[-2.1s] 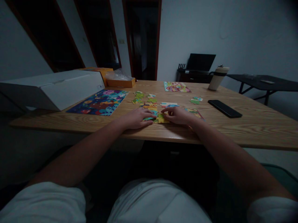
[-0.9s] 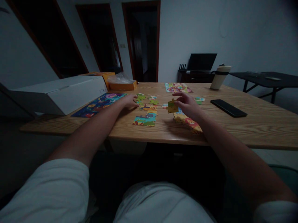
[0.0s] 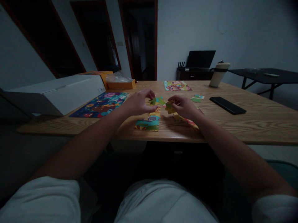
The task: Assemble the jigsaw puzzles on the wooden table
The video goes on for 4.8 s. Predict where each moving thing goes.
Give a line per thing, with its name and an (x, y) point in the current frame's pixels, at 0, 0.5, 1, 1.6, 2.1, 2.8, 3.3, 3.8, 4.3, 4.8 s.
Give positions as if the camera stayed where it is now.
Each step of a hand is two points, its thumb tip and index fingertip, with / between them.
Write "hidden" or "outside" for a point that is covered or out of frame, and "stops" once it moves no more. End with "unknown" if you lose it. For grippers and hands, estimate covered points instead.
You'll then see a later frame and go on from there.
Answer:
yellow puzzle piece: (170, 108) (172, 107) (174, 112) (177, 124) (172, 125) (177, 128) (173, 113) (168, 112) (169, 116) (166, 120)
green and teal puzzle piece: (157, 102) (146, 105) (163, 102) (165, 123) (160, 123) (160, 122) (160, 122) (160, 122) (160, 122) hidden
teal elephant puzzle section: (148, 124) (148, 124) (148, 124) (148, 124) (149, 120) (145, 124) (148, 121) (150, 118) (148, 118) hidden
left hand: (156, 108)/(153, 99) (146, 109)/(141, 104) (166, 109)/(161, 101) (154, 113)/(154, 107) (156, 125)/(161, 119) (156, 119)/(159, 118) (158, 121)/(162, 117) (157, 121)/(160, 111) (153, 121)/(155, 110) (158, 125)/(162, 120)
right hand: (172, 105)/(168, 102) (172, 104)/(169, 102) (169, 102)/(166, 108) (167, 121)/(173, 123) (162, 121)/(163, 118) (168, 123)/(162, 123) (172, 107)/(169, 108) (170, 109)/(170, 108) (171, 112)/(170, 111) (169, 112)/(170, 112)

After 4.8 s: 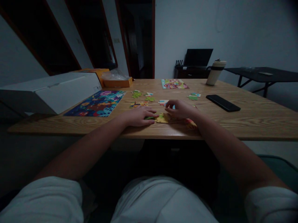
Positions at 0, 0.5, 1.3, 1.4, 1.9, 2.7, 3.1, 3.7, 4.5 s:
yellow puzzle piece: (163, 118) (164, 117) (161, 127) (166, 128) (180, 123) (178, 124) stops
green and teal puzzle piece: hidden hidden (152, 130) (157, 132) (163, 128) (165, 125) (164, 126) (166, 124) (166, 123)
teal elephant puzzle section: hidden hidden (139, 127) (142, 129) (147, 126) (149, 124) (150, 123) (155, 122) (156, 122)
left hand: (155, 123)/(159, 118) (155, 122)/(160, 115) (152, 136)/(159, 133) (157, 139)/(163, 133) (161, 135)/(166, 130) (163, 129)/(166, 124) (165, 130)/(168, 123) (168, 128)/(170, 117) (170, 128)/(172, 125)
right hand: (166, 110)/(167, 110) (171, 103)/(170, 104) (168, 133)/(165, 130) (171, 136)/(169, 134) (186, 129)/(182, 118) (184, 128)/(177, 126) (184, 127)/(178, 126) (185, 128)/(177, 124) (184, 128)/(176, 124)

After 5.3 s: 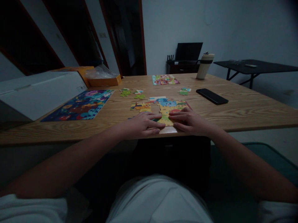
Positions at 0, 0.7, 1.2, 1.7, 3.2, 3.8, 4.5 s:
teal elephant puzzle section: (147, 123) (145, 123) (140, 123) stops
yellow and brown puzzle piece: (125, 94) (125, 94) (125, 94) (124, 95) (129, 92) (147, 96) (155, 103)
left hand: (159, 132)/(166, 128) (156, 131)/(162, 115) (138, 100)/(138, 93) (124, 101)/(121, 101) (131, 95)/(130, 91) (144, 98)/(145, 97) (152, 106)/(156, 98)
right hand: (175, 126)/(167, 120) (175, 123)/(168, 117) (170, 125)/(164, 114) (178, 118)/(174, 107) (174, 114)/(169, 108) (148, 95)/(149, 97) (158, 101)/(157, 99)

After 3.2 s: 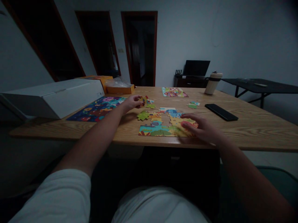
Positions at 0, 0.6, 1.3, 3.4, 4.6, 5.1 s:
yellow and brown puzzle piece: (143, 101) (160, 106) (166, 113) (162, 116) hidden hidden
blue and yellow puzzle piece: (143, 115) (143, 115) hidden (145, 115) (159, 109) (154, 114)
left hand: (144, 103)/(144, 100) (157, 107)/(157, 106) (163, 116)/(166, 109) (145, 121)/(147, 111) (157, 106)/(161, 108) (155, 113)/(157, 111)
right hand: (184, 125)/(180, 119) (161, 105)/(161, 106) (168, 112)/(167, 109) (165, 117)/(163, 115) (163, 107)/(163, 110) (166, 105)/(166, 108)

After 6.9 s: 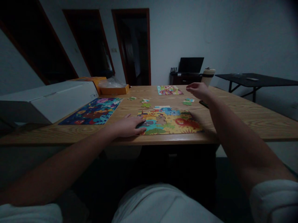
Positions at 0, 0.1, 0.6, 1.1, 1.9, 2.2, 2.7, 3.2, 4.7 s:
green puzzle piece: (188, 103) (188, 103) (185, 103) (186, 102) (142, 99) (143, 97) (137, 107) (140, 107) (176, 106)
left hand: (146, 130)/(146, 122) (143, 131)/(144, 124) (144, 104)/(144, 102) (140, 106)/(140, 104) (143, 101)/(145, 97) (142, 99)/(142, 97) (137, 106)/(142, 102) (143, 106)/(144, 100) (142, 111)/(142, 109)
right hand: (186, 90)/(186, 90) (191, 96)/(192, 92) (187, 105)/(190, 107) (190, 100)/(189, 99) (143, 99)/(138, 99) (151, 94)/(144, 94) (158, 95)/(155, 96) (156, 97)/(154, 98) (179, 108)/(177, 108)

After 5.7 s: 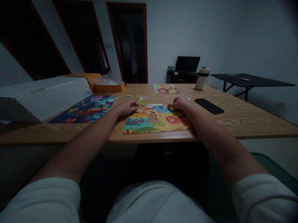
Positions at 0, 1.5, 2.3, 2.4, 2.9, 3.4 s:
green and pale blue puzzle piece: (188, 98) (184, 99) (182, 101) (182, 102) (183, 102) hidden
left hand: (138, 109)/(138, 108) (152, 120)/(154, 111) (140, 102)/(142, 104) (140, 103)/(142, 104) (134, 98)/(135, 98) (146, 102)/(147, 100)
right hand: (168, 105)/(174, 106) (181, 104)/(183, 102) (181, 104)/(183, 102) (182, 104)/(184, 102) (180, 103)/(185, 101) unknown

